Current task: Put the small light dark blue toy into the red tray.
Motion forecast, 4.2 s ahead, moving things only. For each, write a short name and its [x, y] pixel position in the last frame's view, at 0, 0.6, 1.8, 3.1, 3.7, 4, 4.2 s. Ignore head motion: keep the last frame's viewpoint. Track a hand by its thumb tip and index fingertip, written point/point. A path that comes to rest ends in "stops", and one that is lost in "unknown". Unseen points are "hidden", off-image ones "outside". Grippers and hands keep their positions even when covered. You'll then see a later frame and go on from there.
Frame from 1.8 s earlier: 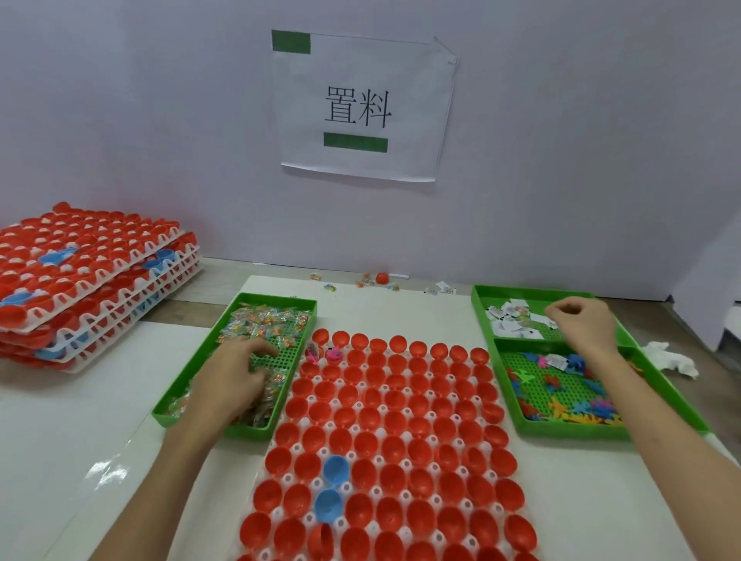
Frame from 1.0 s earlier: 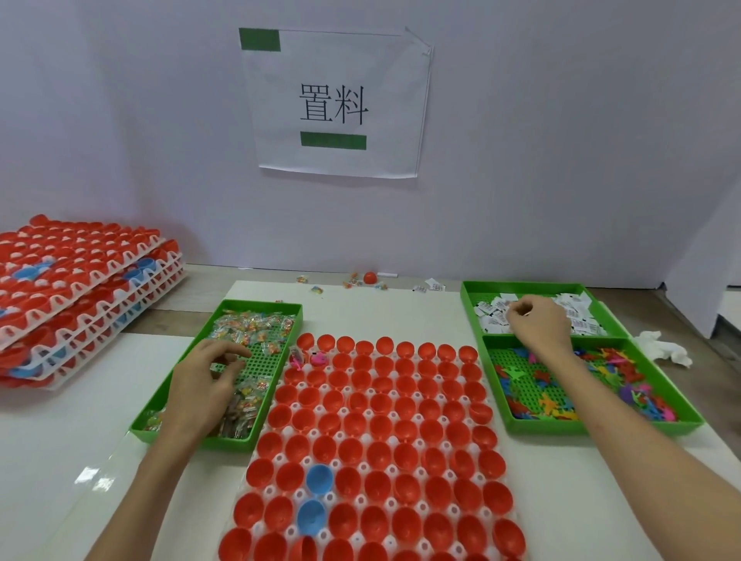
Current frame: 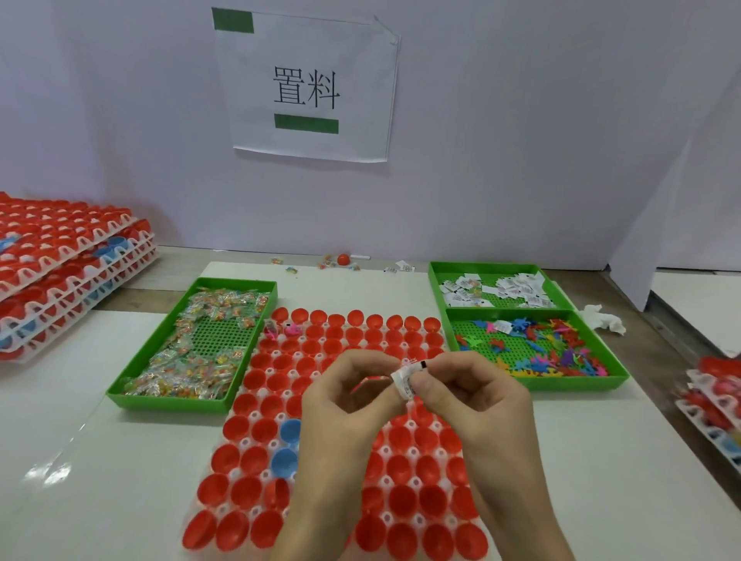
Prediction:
orange toy: [501, 364] [501, 364] [499, 346] [406, 435] [403, 455] [412, 460] [420, 462]
white paper slip: [408, 378] [393, 413] [421, 390] hidden hidden hidden hidden
clear candy packet: [397, 377] [385, 404] [408, 382] [394, 442] hidden hidden hidden
left hand: [419, 387]/[404, 370] [388, 422]/[380, 383] [416, 385]/[409, 361] [388, 419]/[404, 416] [396, 458]/[415, 441] [436, 476]/[428, 451] [440, 497]/[430, 449]
right hand: [414, 385]/[419, 369] [431, 418]/[433, 415] [506, 341]/[498, 328] [404, 429]/[409, 409] [406, 450]/[409, 432] [411, 457]/[414, 439] [418, 462]/[425, 440]

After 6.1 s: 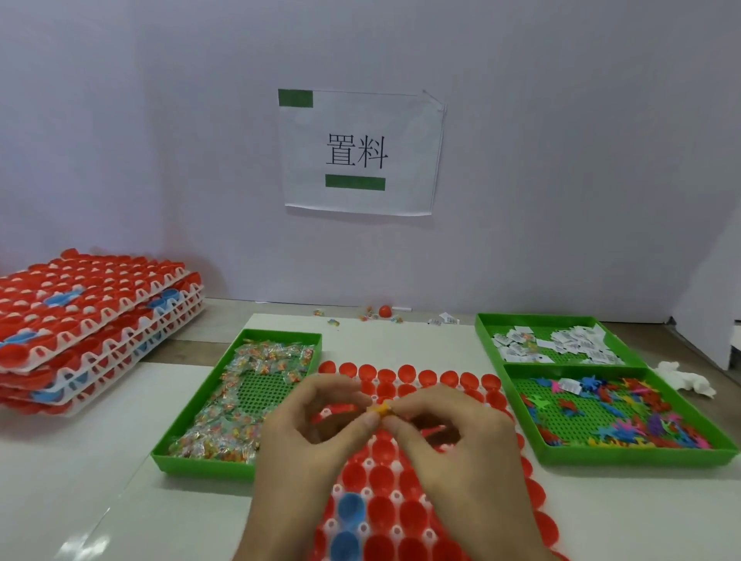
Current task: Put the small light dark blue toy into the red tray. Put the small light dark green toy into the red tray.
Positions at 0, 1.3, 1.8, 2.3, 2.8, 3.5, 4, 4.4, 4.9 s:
orange toy: [381, 409] hidden hidden hidden [364, 386] stops
white paper slip: hidden hidden hidden hidden hidden hidden [514, 334] [484, 349] [460, 367]
clear candy packet: hidden hidden hidden hidden hidden [265, 393] [250, 378] [346, 370] [450, 364]
left hand: [383, 431]/[369, 396] [266, 412]/[273, 397] [268, 412]/[272, 397] [265, 414]/[271, 398] [266, 417]/[274, 394] [262, 401]/[265, 397] [254, 381]/[256, 383] [343, 365]/[346, 362] [439, 359]/[450, 351]
right hand: [374, 431]/[371, 427] [366, 380]/[359, 381] [369, 381]/[357, 382] [365, 378]/[352, 374] [361, 367]/[360, 358] [518, 358]/[512, 358] [519, 329]/[515, 332] [482, 346]/[488, 333] [467, 366]/[472, 354]

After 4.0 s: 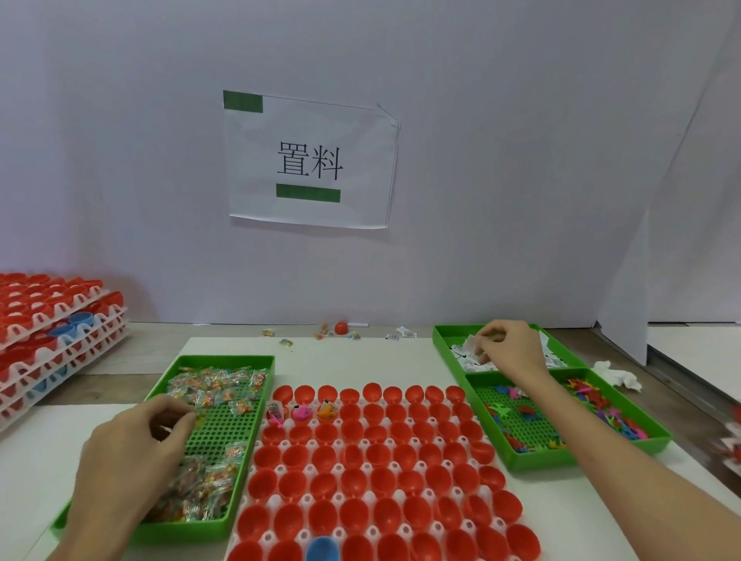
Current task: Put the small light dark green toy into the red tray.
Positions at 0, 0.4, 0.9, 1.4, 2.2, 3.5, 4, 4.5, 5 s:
red toy: [527, 411] [527, 411] [527, 411] [527, 411] [524, 399] [340, 352] [351, 403] [349, 405] [347, 410]
white paper slip: [474, 345] [452, 361] [438, 380] [466, 397] [436, 435] [348, 362] [349, 404] hidden hidden
clear candy packet: [191, 414] [311, 394] [428, 378] [454, 392] [423, 433] hidden hidden hidden hidden
left hand: [195, 418]/[199, 420] [307, 388]/[311, 385] [415, 374]/[426, 364] [456, 399]/[457, 391] [426, 437]/[429, 425] [341, 356]/[340, 342] [196, 407]/[211, 399] [198, 415]/[211, 411] [205, 423]/[214, 421]
right hand: [478, 339]/[475, 342] [450, 358]/[455, 344] [446, 378]/[451, 366] [523, 356]/[519, 354] [524, 397]/[526, 405] [346, 346]/[346, 344] [352, 399]/[353, 398] [350, 403]/[348, 405] [352, 409]/[348, 410]

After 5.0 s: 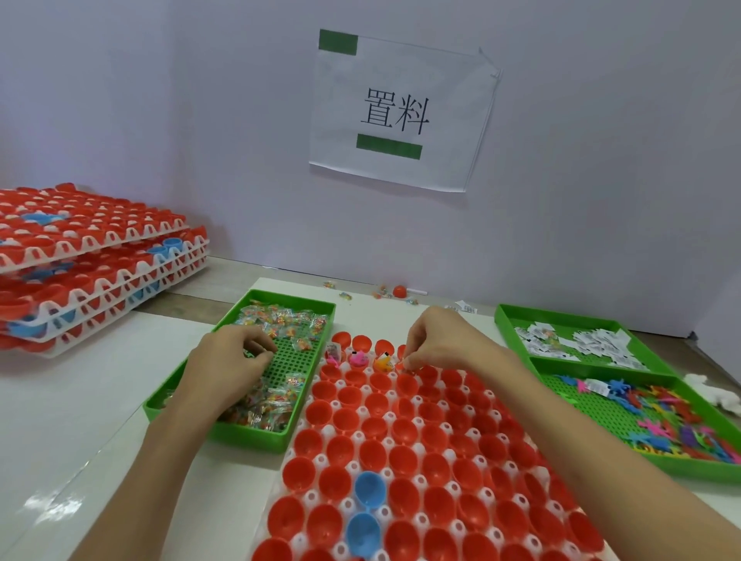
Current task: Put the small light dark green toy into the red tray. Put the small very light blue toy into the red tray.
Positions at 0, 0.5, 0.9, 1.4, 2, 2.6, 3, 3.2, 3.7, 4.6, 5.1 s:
left hand: [270, 350]/[279, 348] [270, 350]/[278, 348] [269, 345]/[276, 347] [269, 344]/[277, 347] [269, 343]/[276, 345] [269, 343]/[276, 345] [268, 344]/[276, 345] [269, 345]/[275, 344] [269, 344]/[276, 345] [294, 387]/[303, 384] [281, 380]/[286, 370]
right hand: [407, 366]/[404, 365] [406, 362]/[403, 358] [407, 350]/[403, 350] [404, 352]/[408, 354] [409, 355]/[410, 359] [405, 367]/[409, 367] [404, 368]/[409, 364] [403, 358]/[409, 357] [401, 361]/[403, 363] [546, 344]/[548, 340] [562, 348]/[553, 344]

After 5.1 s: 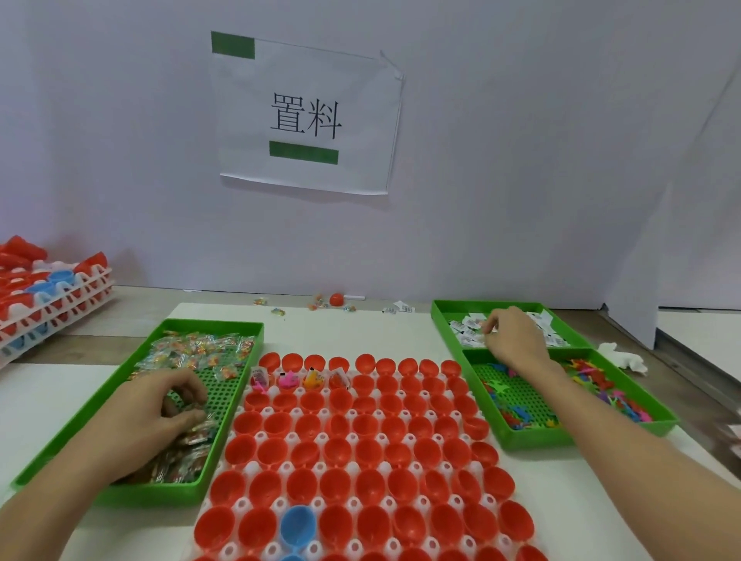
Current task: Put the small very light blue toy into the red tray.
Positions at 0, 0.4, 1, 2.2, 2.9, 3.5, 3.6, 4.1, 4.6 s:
red toy: [511, 419] [511, 419] [511, 419] [511, 419] [507, 418] [505, 418] [506, 417] [496, 391] [404, 448]
white paper slip: hidden [465, 334] [494, 326] [389, 474] [362, 451] [340, 421] [343, 423] [350, 425] [379, 446]
clear candy packet: [201, 416] [180, 361] [201, 359] [371, 449] [356, 442] [333, 414] [336, 415] [342, 417] [366, 442]
left hand: [202, 417]/[205, 406] [182, 374]/[182, 354] [202, 365]/[205, 355] [385, 471]/[386, 440] [371, 449]/[370, 434] [331, 426]/[348, 409] [334, 427]/[350, 408] [344, 438]/[358, 412] [378, 463]/[393, 429]
right hand: [492, 336]/[484, 333] [461, 343]/[456, 340] [501, 325]/[494, 318] [388, 475]/[403, 468] [431, 415]/[438, 424] [502, 411]/[504, 418] [507, 410]/[506, 419] [507, 388]/[496, 376] [411, 462]/[420, 448]

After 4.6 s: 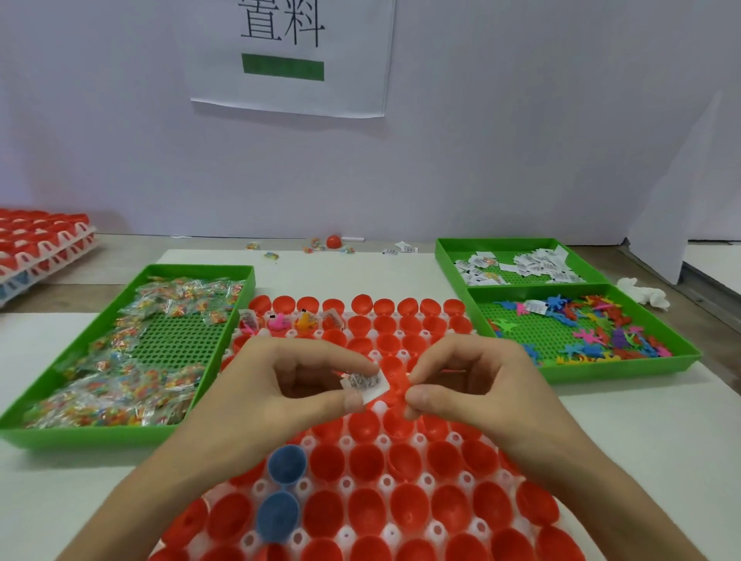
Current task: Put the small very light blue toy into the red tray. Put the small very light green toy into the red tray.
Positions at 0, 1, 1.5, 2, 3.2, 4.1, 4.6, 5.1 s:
red toy: [399, 387] [379, 401] [380, 418] [354, 315] [355, 322] stops
white paper slip: [366, 385] [363, 406] [353, 359] [344, 317] [350, 328] [355, 323] stops
left hand: [365, 402]/[382, 367] [378, 418]/[392, 337] [369, 427]/[371, 425] [311, 343]/[318, 325] [164, 297]/[169, 290] [196, 331]/[206, 326] [214, 346]/[211, 351] [201, 343]/[203, 333]
right hand: [402, 401]/[413, 386] [377, 415]/[382, 397] [386, 424]/[378, 409] [363, 322]/[360, 317] [355, 322]/[350, 308] [361, 322]/[350, 307] [480, 255]/[470, 261] [486, 273]/[486, 281]

